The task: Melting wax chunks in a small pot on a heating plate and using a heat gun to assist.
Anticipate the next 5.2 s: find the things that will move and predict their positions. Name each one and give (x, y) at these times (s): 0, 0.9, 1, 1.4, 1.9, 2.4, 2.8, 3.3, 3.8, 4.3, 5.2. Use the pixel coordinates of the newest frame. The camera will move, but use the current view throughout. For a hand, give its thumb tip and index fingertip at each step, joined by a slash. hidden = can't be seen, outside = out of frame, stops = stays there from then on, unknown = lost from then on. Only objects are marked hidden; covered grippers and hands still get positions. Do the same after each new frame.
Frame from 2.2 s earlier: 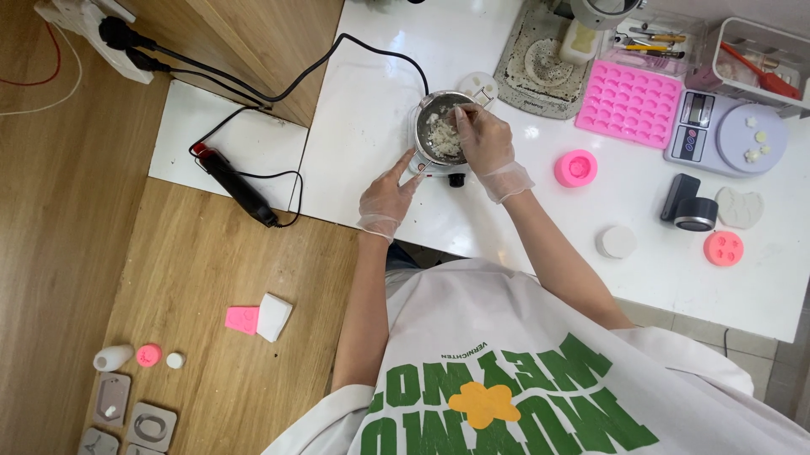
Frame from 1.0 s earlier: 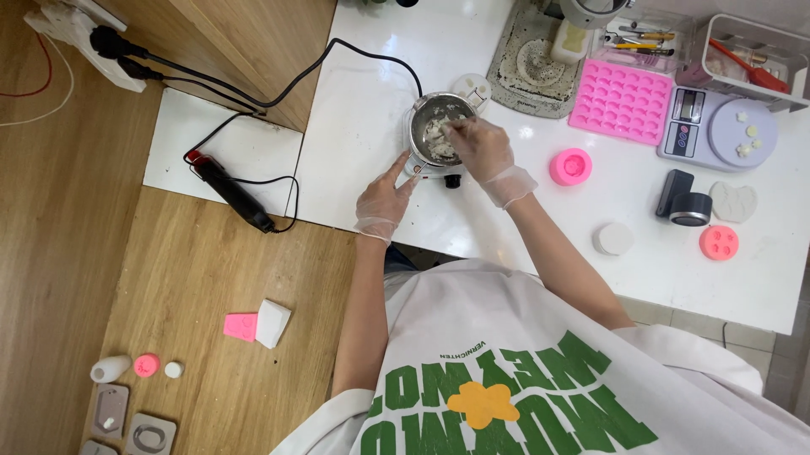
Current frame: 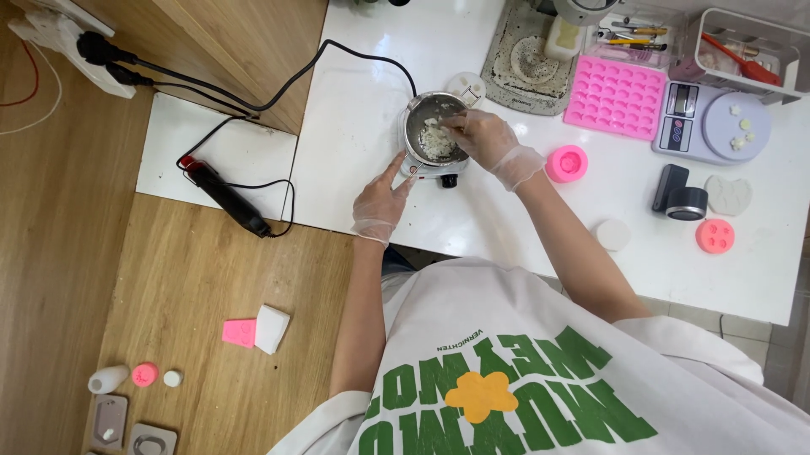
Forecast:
thin metal stirring spoon: (442, 123) (455, 120) (462, 113) (457, 120) (455, 125) (464, 112) (468, 124) (468, 128) (469, 135) (467, 123) (464, 121)
right hand: (449, 130)/(444, 127) (463, 129)/(462, 125) (469, 124)/(469, 121) (464, 129)/(463, 124) (463, 129)/(461, 127) (471, 117)/(471, 117) (478, 129)/(478, 130) (477, 131)/(477, 132) (477, 138)/(472, 135) (476, 109)/(473, 118) (467, 107)/(474, 120)

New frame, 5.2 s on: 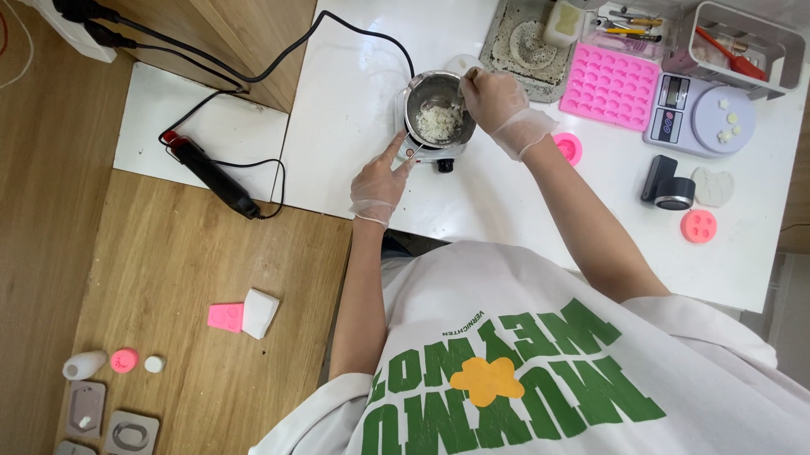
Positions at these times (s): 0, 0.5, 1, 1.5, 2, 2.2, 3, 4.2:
thin metal stirring spoon: (463, 95) (462, 92) (461, 96) (462, 102) (467, 104) (463, 114) (463, 114) (452, 119)
right hand: (467, 80)/(472, 94) (466, 74)/(474, 88) (466, 90)/(468, 98) (459, 98)/(464, 107) (464, 98)/(467, 111) (458, 108)/(467, 122) (460, 106)/(477, 130) (451, 112)/(465, 132)

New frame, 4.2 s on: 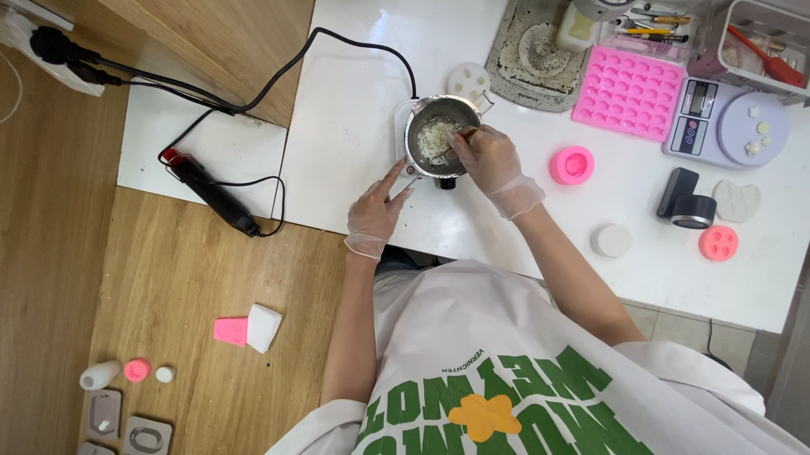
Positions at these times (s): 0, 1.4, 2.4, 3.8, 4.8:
thin metal stirring spoon: (453, 143) (453, 146) (461, 145) (455, 147) (470, 130)
right hand: (452, 136)/(468, 156) (450, 136)/(459, 161) (475, 135)/(469, 136) (476, 143)/(466, 140) (476, 125)/(470, 130)

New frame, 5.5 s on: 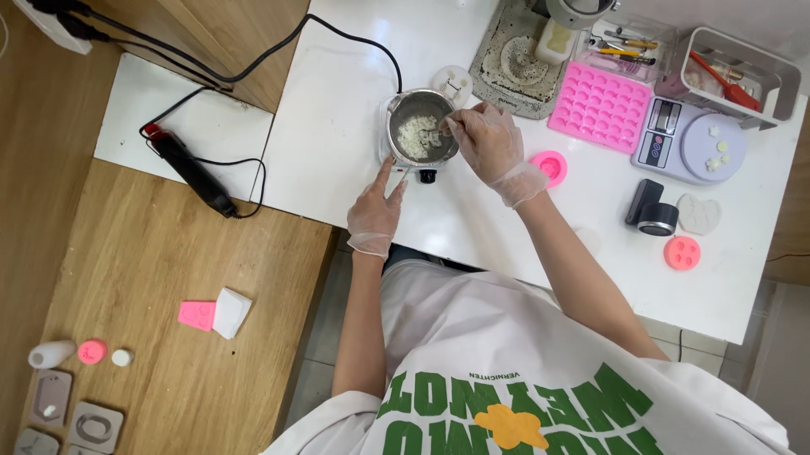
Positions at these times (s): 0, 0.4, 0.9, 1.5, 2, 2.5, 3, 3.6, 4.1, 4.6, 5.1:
small steel melting pot: (423, 128) (427, 123) (431, 134) (447, 128) (437, 128) (434, 125) (431, 123) (432, 125) (435, 129) stops
thin metal stirring spoon: (444, 125) (441, 128) (447, 126) (467, 131) (457, 122) (444, 135) (443, 128) (456, 126) stops
left hand: (406, 183)/(391, 158) (407, 180)/(395, 150) (406, 188)/(396, 159) (420, 180)/(410, 149) (408, 182)/(400, 152) (407, 177)/(397, 148) (402, 175)/(394, 145) (403, 176)/(395, 145) (408, 181)/(397, 151) stops
right hand: (451, 121)/(450, 128) (446, 122)/(450, 127) (455, 125)/(456, 126) (469, 133)/(468, 134) (464, 124)/(457, 119) (444, 138)/(445, 136) (451, 133)/(453, 132) (463, 130)/(465, 131) stops

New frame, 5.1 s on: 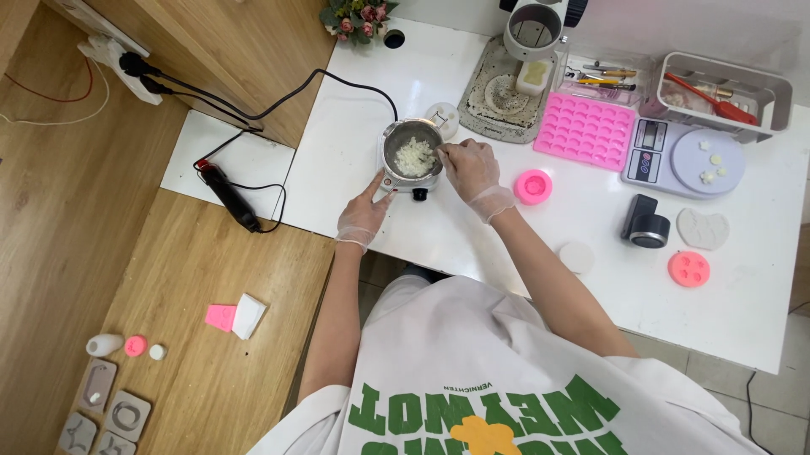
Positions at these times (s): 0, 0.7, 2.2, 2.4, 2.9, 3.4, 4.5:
thin metal stirring spoon: (435, 150) (437, 147) (427, 145) (429, 145) (417, 128) (427, 131) (415, 132)
right hand: (444, 153)/(443, 156) (437, 149)/(439, 148) (437, 145)/(438, 148) (437, 145)/(438, 147) (424, 128)/(424, 130) (434, 132)/(435, 136) (419, 131)/(419, 135)

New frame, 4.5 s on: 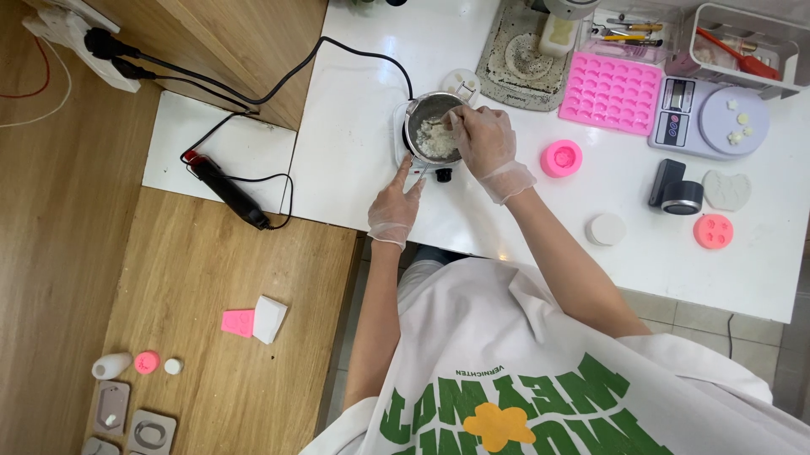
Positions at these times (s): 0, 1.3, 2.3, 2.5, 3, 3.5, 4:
thin metal stirring spoon: (447, 119) (469, 129) (465, 131) (471, 123) (466, 126) (470, 132) (464, 117)
right hand: (452, 118)/(450, 122) (481, 118)/(479, 128) (472, 122)/(476, 124) (475, 114)/(480, 120) (471, 122)/(475, 124) (474, 119)/(477, 120) (468, 115)/(469, 111)

